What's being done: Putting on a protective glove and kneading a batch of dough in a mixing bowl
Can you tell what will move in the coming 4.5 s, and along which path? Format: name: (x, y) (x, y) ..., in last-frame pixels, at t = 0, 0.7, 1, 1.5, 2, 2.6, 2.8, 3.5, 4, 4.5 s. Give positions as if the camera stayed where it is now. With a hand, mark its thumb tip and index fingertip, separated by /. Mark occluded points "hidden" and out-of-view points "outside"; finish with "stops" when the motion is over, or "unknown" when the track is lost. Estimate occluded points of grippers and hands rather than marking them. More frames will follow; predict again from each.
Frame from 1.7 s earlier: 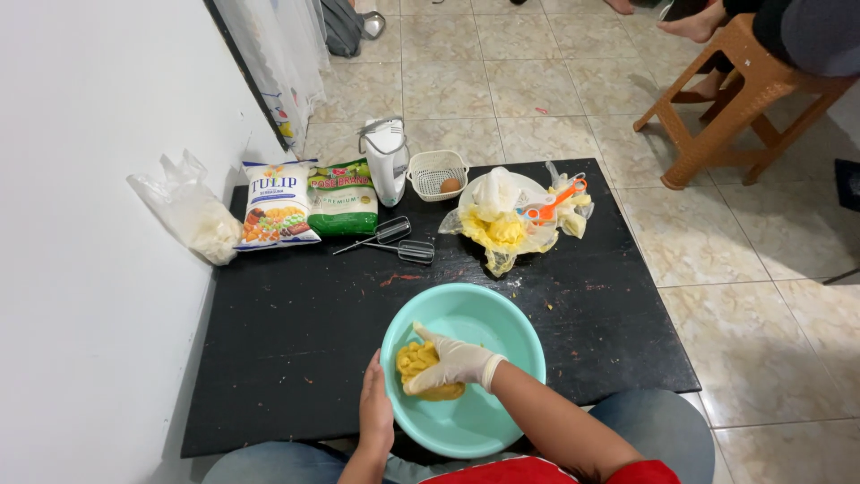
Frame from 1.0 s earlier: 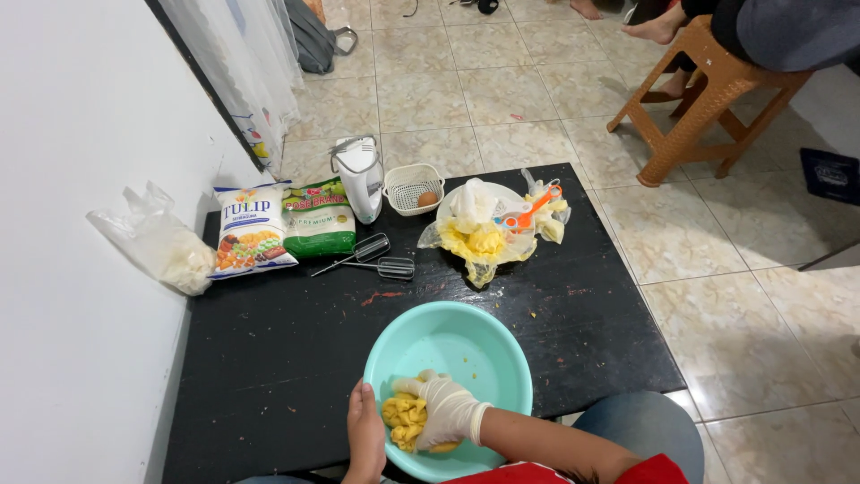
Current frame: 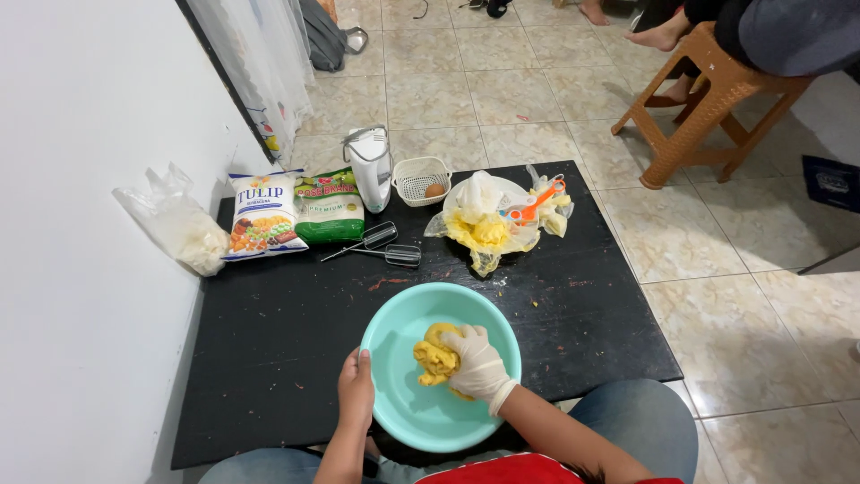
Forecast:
turquoise plastic mixing bowl: (441, 367) (451, 371) (451, 371) (451, 373) (452, 373) (452, 372) (451, 373) (459, 367) stops
yellow dough: (441, 356) (445, 372) (441, 373) (431, 364) (439, 364) (433, 361) (435, 356) (443, 368) (441, 384) (478, 367)
left hand: (363, 352)/(367, 346) (377, 337)/(382, 334) (376, 338)/(381, 335) (377, 343)/(380, 340) (378, 343)/(379, 341) (378, 342)/(378, 339) (377, 342)/(376, 339) (388, 335)/(387, 332) stops
right hand: (438, 375)/(438, 347) (454, 419)/(420, 349) (443, 405)/(435, 359) (425, 362)/(436, 350) (447, 406)/(440, 317) (440, 383)/(433, 326) (437, 367)/(436, 326) (445, 364)/(464, 310) (411, 382)/(404, 338) (462, 354)/(453, 330)

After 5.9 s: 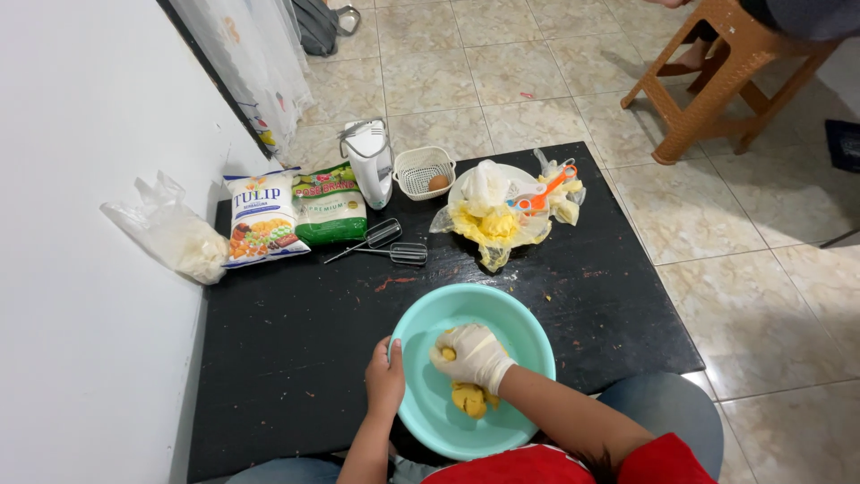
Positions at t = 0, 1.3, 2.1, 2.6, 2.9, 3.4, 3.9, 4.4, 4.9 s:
right hand: (434, 351)/(446, 354) (461, 387)/(467, 341) (453, 358)/(472, 340) (448, 382)/(453, 355) (445, 340)/(469, 345) (458, 395)/(455, 365) (431, 358)/(457, 358) (436, 356)/(455, 340) (469, 430)/(419, 382)

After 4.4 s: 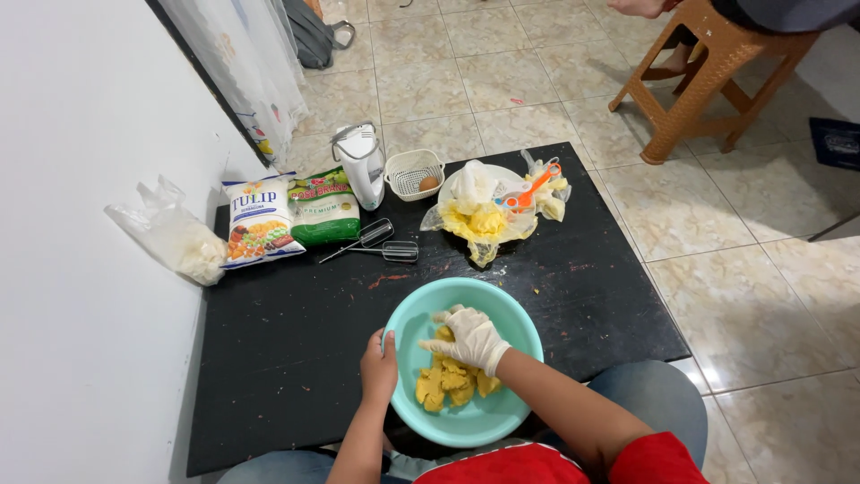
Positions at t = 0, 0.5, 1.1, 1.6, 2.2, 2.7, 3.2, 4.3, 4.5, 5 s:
yellow dough: (453, 376) (450, 363) (445, 354) (464, 349) (452, 352) (452, 351) (450, 360) (447, 359) (448, 361) (454, 359)
right hand: (422, 343)/(441, 329) (456, 415)/(407, 370) (430, 384)/(413, 364) (449, 343)/(458, 311) (434, 382)/(449, 339) (421, 374)/(441, 358) (410, 357)/(439, 352) (420, 365)/(429, 325) (429, 359)/(426, 336) (442, 377)/(453, 339)

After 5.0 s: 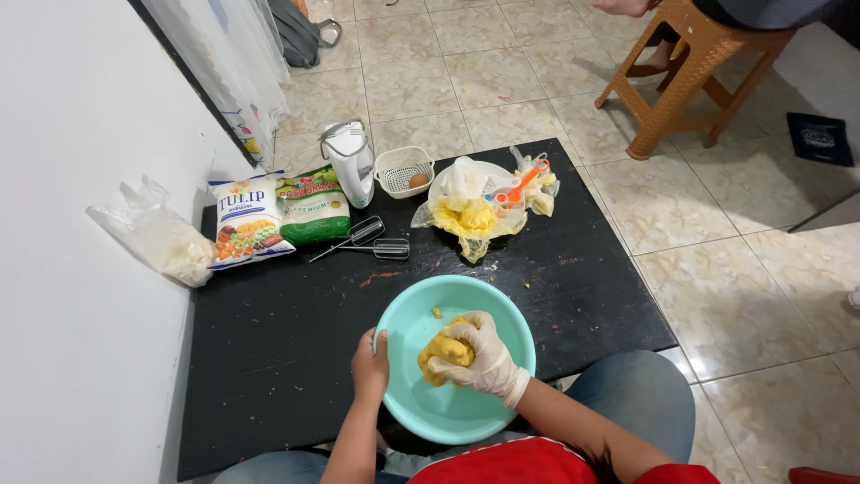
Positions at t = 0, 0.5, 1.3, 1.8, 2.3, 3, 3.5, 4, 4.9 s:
yellow dough: (446, 355) (454, 356) (441, 360) (437, 349) (438, 358) (432, 348) stops
right hand: (434, 372)/(444, 334) (452, 375)/(462, 335) (430, 378)/(435, 371) (410, 337)/(433, 338) (413, 343)/(432, 345) (425, 377)/(419, 323) (428, 360)/(429, 346) (421, 371)/(415, 319) (443, 370)/(447, 345)

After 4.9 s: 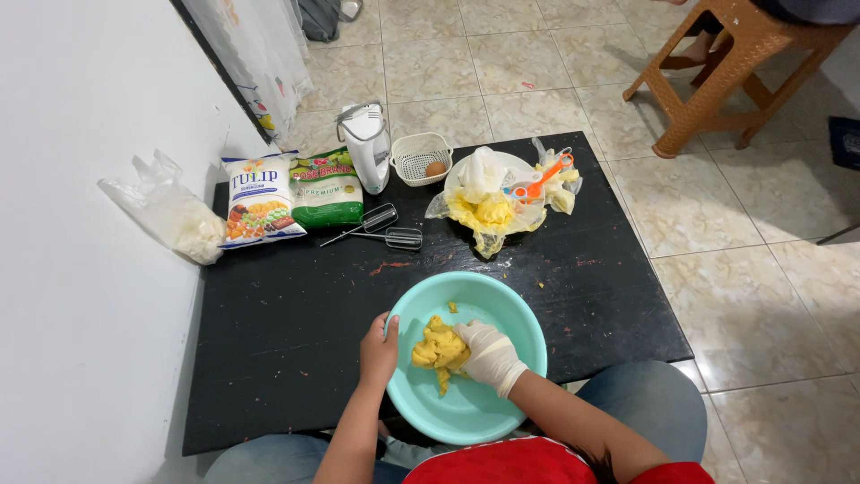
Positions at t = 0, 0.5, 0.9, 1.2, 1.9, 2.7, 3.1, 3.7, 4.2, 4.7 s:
yellow dough: (441, 347) (440, 354) (437, 352) (449, 354) (464, 361) (465, 365) (466, 367) (464, 378) (468, 377) (450, 361)
left hand: (394, 315)/(392, 314) (395, 317)/(393, 315) (395, 316)/(394, 315) (395, 316)/(393, 315) (402, 319)/(399, 315) (408, 319)/(405, 306) stops
right hand: (451, 367)/(456, 342) (459, 390)/(452, 338) (414, 365)/(418, 329) (402, 387)/(421, 366) (454, 402)/(465, 377) (446, 403)/(437, 359) (428, 377)/(434, 360) (448, 352)/(455, 339) (488, 414)/(457, 361) (450, 389)/(442, 336)

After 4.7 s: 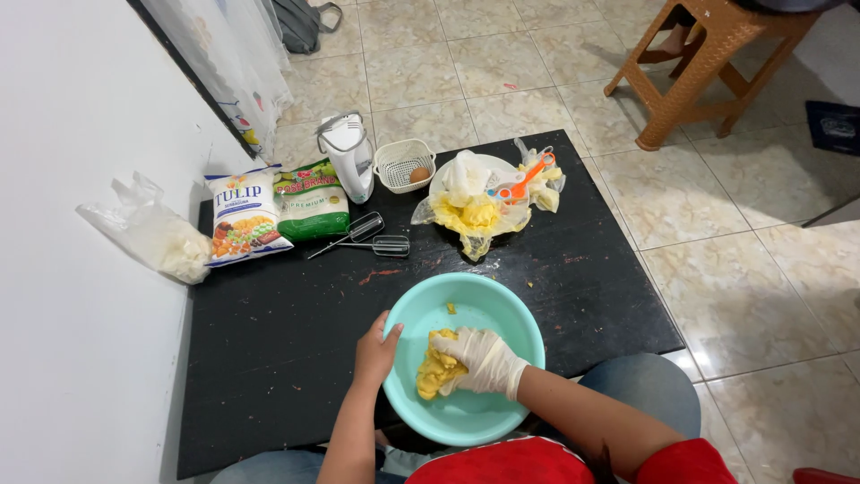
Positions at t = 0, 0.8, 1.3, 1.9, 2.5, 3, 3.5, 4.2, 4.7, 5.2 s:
turquoise plastic mixing bowl: (462, 359) (456, 367) (453, 366) stops
yellow dough: (441, 364) (434, 350) (433, 345) (426, 347) (427, 354) (426, 360) (423, 355) (426, 362) (441, 363) (436, 357)
right hand: (442, 393)/(432, 340) (430, 384)/(448, 308) (439, 380)/(454, 307) (429, 372)/(432, 321) (437, 370)/(437, 340) (422, 394)/(412, 332) (415, 382)/(409, 331) (412, 367)/(419, 347) (433, 359)/(438, 341) (411, 395)/(408, 353)

